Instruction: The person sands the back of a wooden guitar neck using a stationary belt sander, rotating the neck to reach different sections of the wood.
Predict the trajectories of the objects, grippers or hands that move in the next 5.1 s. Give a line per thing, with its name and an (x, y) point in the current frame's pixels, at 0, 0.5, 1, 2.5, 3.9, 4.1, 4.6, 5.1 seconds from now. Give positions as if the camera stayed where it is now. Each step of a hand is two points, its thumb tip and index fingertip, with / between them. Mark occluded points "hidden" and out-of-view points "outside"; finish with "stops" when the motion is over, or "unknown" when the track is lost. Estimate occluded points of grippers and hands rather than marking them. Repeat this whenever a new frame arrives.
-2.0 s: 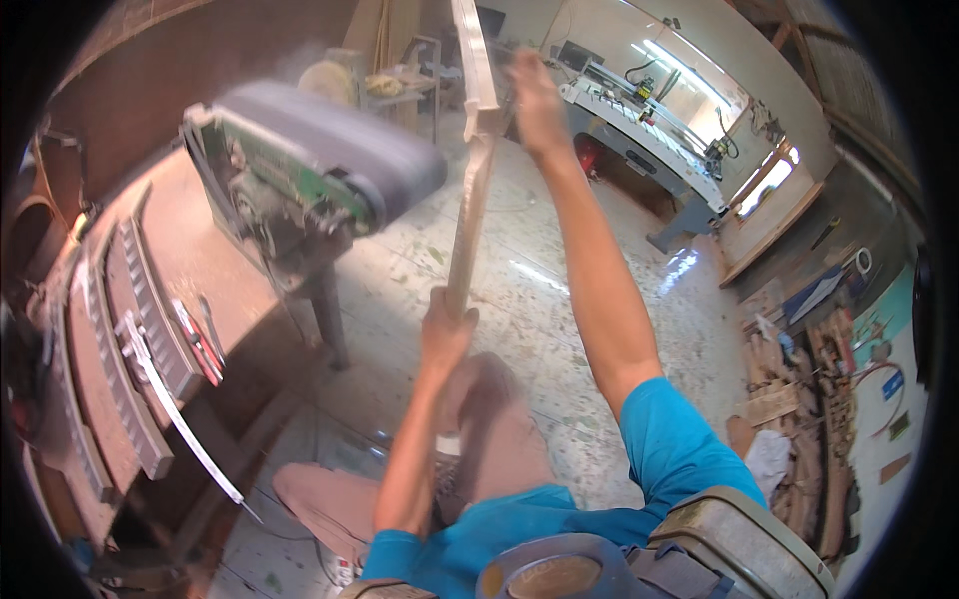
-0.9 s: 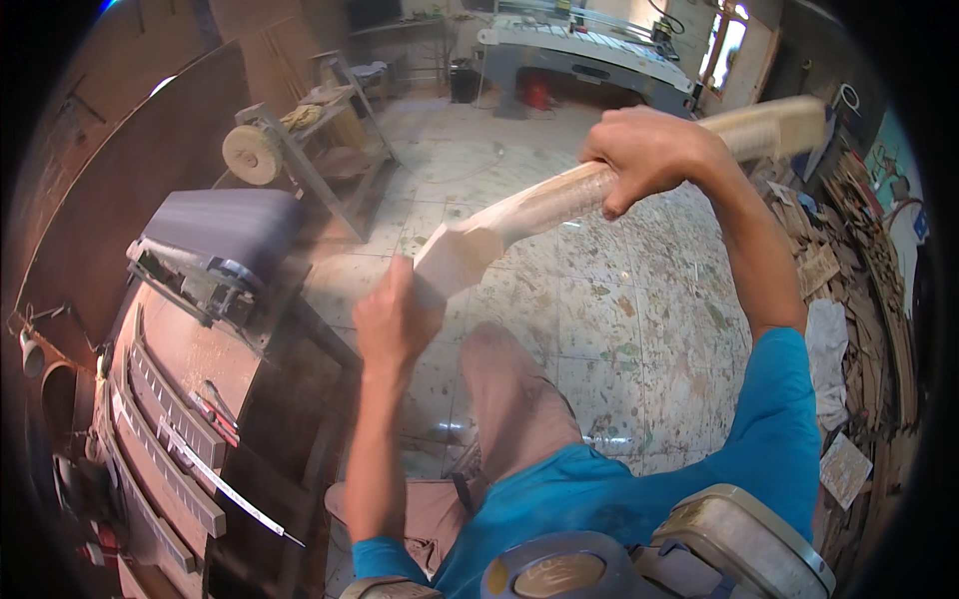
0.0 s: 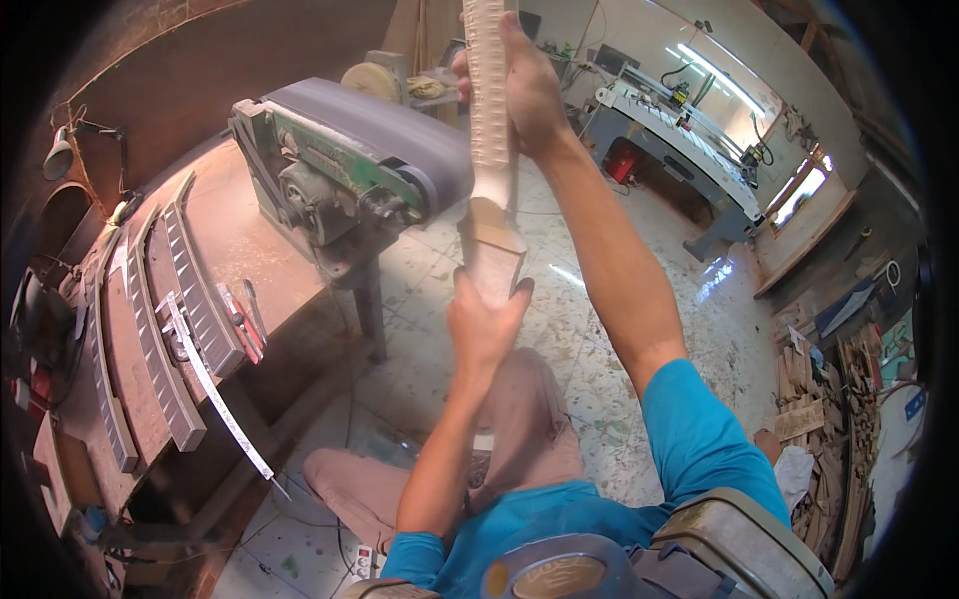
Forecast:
wooden guitar neck: (491, 138) (485, 140) (480, 148) (500, 134) (511, 127) (508, 127) (537, 118) (510, 127)
left hand: (530, 284)/(488, 277) (519, 287)/(493, 259) (516, 275)/(522, 302) (513, 272)/(528, 302) (509, 278)/(551, 268) (507, 279)/(541, 276) unknown
right hand: (512, 17)/(465, 36) (461, 17)/(437, 38) (422, 44)/(431, 39) (445, 36)/(463, 45) (472, 19)/(494, 10) (474, 18)/(499, 8) (481, 19)/(504, 4) (483, 14)/(509, 4)

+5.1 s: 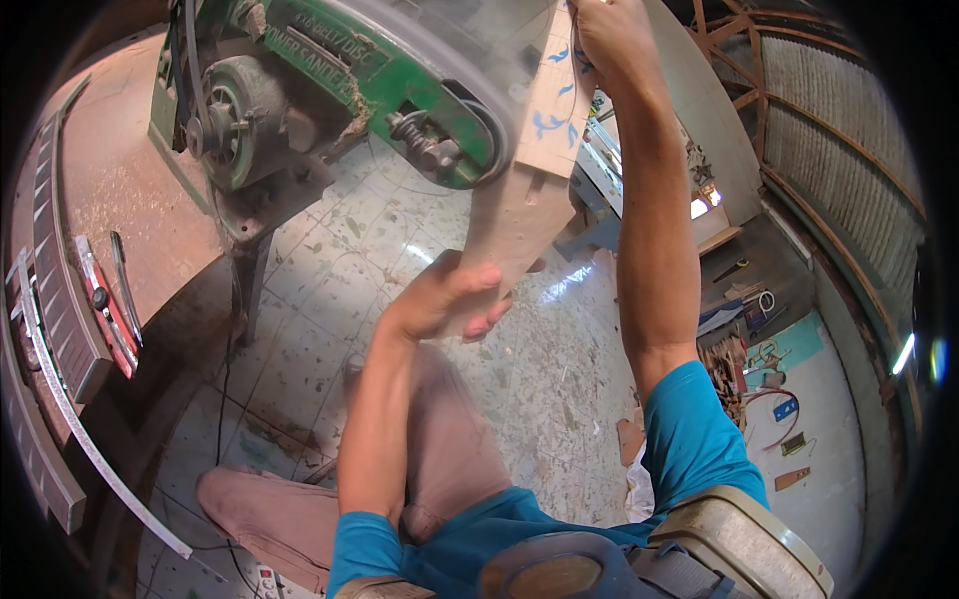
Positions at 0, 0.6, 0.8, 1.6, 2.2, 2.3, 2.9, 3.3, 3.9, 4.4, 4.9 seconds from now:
wooden guitar neck: (556, 105) (562, 106) (562, 105) (549, 99) (544, 97) (543, 95) (553, 96) (547, 97) (537, 106) (534, 104) (535, 97)
left hand: (506, 272)/(532, 268) (501, 269)/(530, 270) (501, 269)/(530, 270) (509, 275)/(503, 292) (508, 271)/(493, 305) (507, 274)/(493, 300) (503, 294)/(482, 255) (505, 305)/(468, 251) (511, 297)/(497, 262) (513, 286)/(498, 307) (511, 286)/(497, 312)
right hand: outside (579, 0)/outside outside outside outside outside outside outside outside outside outside

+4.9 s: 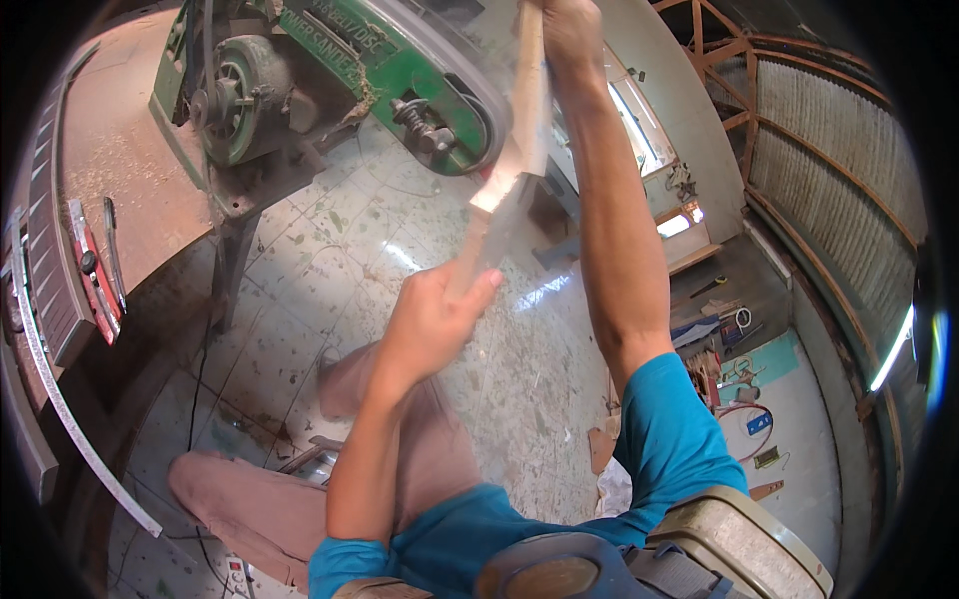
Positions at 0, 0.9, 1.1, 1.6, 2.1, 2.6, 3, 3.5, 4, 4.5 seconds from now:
wooden guitar neck: (529, 102) (534, 108) (536, 109) (539, 110) (539, 109) (520, 116) (526, 115) (530, 115) (532, 186) (486, 322)
left hand: (493, 281)/(478, 307) (498, 277)/(484, 309) (496, 276)/(485, 304) (493, 277)/(498, 287) (492, 275)/(513, 279) (488, 284)/(475, 308) (492, 291)/(474, 259) (492, 293)/(472, 260) (497, 318)/(495, 306) (410, 336)/(408, 293)
right hand: outside outside outside outside outside outside outside outside (535, 104)/(518, 117) (461, 293)/(432, 318)

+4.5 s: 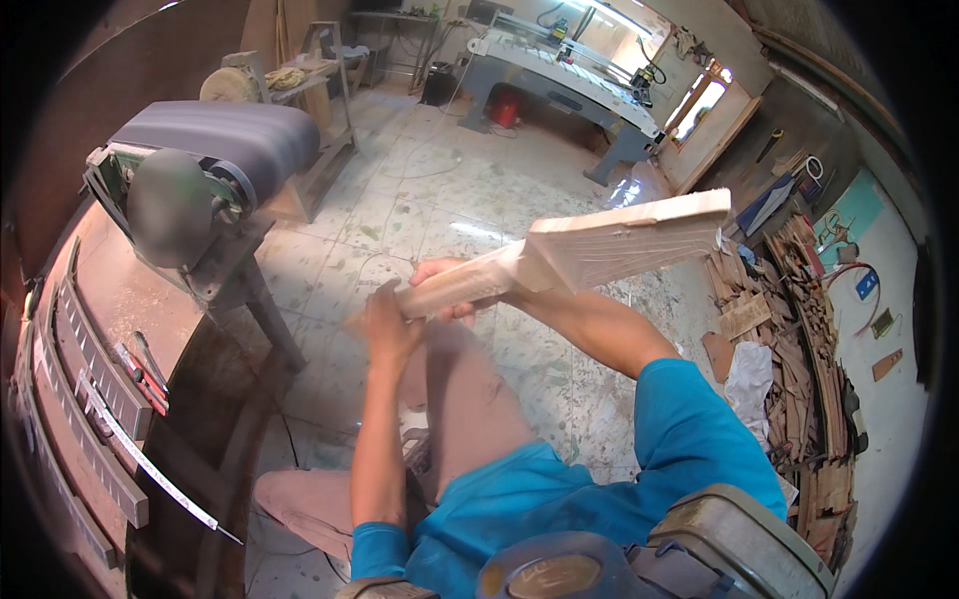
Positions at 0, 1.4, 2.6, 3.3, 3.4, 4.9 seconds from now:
wooden guitar neck: (477, 279) (333, 223) (346, 193) (348, 203) (350, 203) (365, 202)
left hand: (417, 319)/(395, 283) (356, 327)/(343, 301) (371, 319)/(377, 273) (380, 323)/(397, 292) (382, 324)/(400, 296) (395, 339)/(427, 290)
right hand: (425, 265)/(417, 297) outside/(298, 18) outside/(302, 18) (264, 2)/outside (264, 2)/outside (283, 9)/outside

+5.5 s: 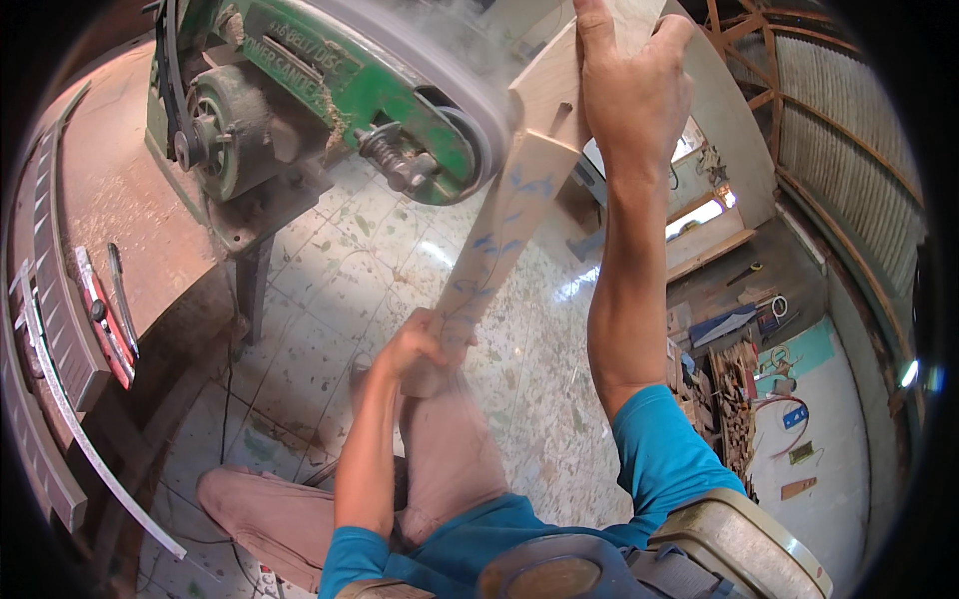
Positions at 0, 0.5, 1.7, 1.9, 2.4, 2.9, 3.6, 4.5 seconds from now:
left hand: (432, 359)/(465, 328) (436, 340)/(444, 321) (432, 342)/(427, 322) (434, 342)/(429, 322) (437, 335)/(438, 318) (434, 337)/(432, 317) (431, 345)/(427, 326) (445, 352)/(449, 335)
right hand: outside/(642, 27) outside/(577, 1) outside/(546, 8) outside/(549, 14) outside/(555, 7) outside/(543, 19) outside outside/(581, 11)

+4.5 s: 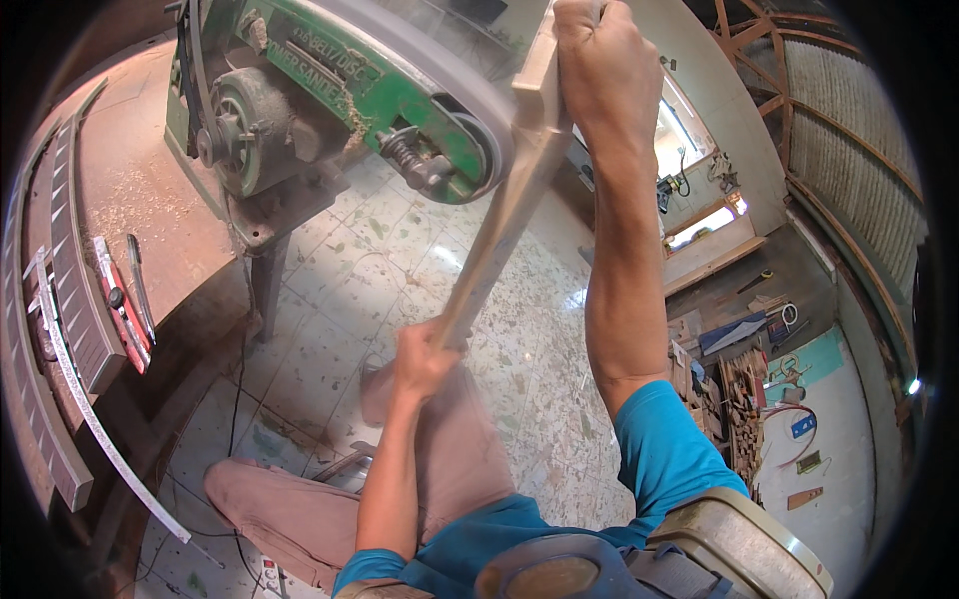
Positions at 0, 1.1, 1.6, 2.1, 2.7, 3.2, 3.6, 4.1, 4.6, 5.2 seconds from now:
wooden guitar neck: (502, 225) (500, 238) (498, 227) (498, 224) (501, 192) (618, 252) (611, 317) (586, 244) (575, 170) (550, 111)
left hand: (456, 350)/(460, 334) (448, 359)/(443, 343) (459, 355)/(457, 337) (463, 359)/(468, 340) (457, 331)/(433, 317) (535, 345)/(529, 299) (562, 295)/(631, 247) (482, 347)/(448, 319) (491, 334)/(443, 304) (493, 293)/(449, 257)
right hand: outside/(586, 20) outside outside outside/(549, 3) (663, 82)/(601, 62) (604, 260)/(595, 255) (621, 354)/(606, 339) (765, 263)/(773, 246) (686, 88)/(644, 65) outside

